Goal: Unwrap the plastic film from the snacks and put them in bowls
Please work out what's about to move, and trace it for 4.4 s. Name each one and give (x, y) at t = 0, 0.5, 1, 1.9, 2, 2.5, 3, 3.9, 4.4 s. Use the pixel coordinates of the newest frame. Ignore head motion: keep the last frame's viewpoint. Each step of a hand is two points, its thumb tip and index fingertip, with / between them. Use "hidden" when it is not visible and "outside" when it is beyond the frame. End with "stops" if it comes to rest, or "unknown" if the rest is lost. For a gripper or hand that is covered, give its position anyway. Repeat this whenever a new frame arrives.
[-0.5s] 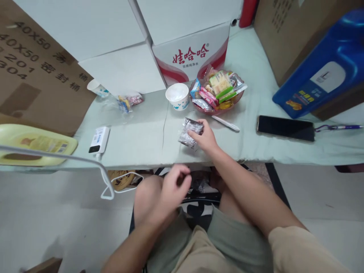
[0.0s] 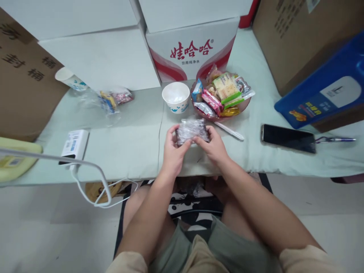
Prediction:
brown cocoa snack packet: (192, 132) (173, 142) (165, 142) (185, 145) (183, 144) (182, 148) (188, 145) (216, 119) (204, 98)
clear plastic film: (192, 131) (173, 142) (165, 143) (184, 144) (182, 142) (180, 148) (181, 147) (145, 145) (148, 146)
white pen-shaped cutter: (230, 131) (229, 130) (174, 139) (209, 134) stops
left hand: (191, 139)/(176, 126) (172, 149)/(162, 133) (164, 148)/(158, 130) (150, 131)/(164, 130) (154, 133)/(159, 130) (178, 147)/(175, 146) (166, 141)/(166, 143) (132, 136)/(132, 137) (131, 137)/(132, 138)
right hand: (192, 136)/(198, 132) (227, 138)/(226, 128) (189, 150)/(183, 144) (193, 148)/(190, 135) (186, 153)/(185, 138) (170, 188)/(167, 181) (198, 134)/(188, 136) (212, 128)/(217, 108) (203, 106)/(202, 93)

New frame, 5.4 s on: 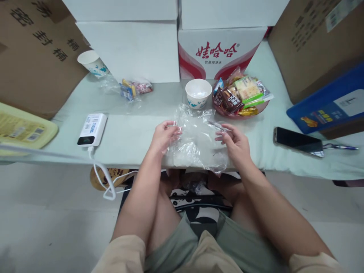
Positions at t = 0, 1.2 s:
clear plastic film: (197, 140) (201, 147)
left hand: (179, 125)/(174, 124) (176, 134)/(172, 124)
right hand: (222, 132)/(222, 125) (233, 134)/(234, 125)

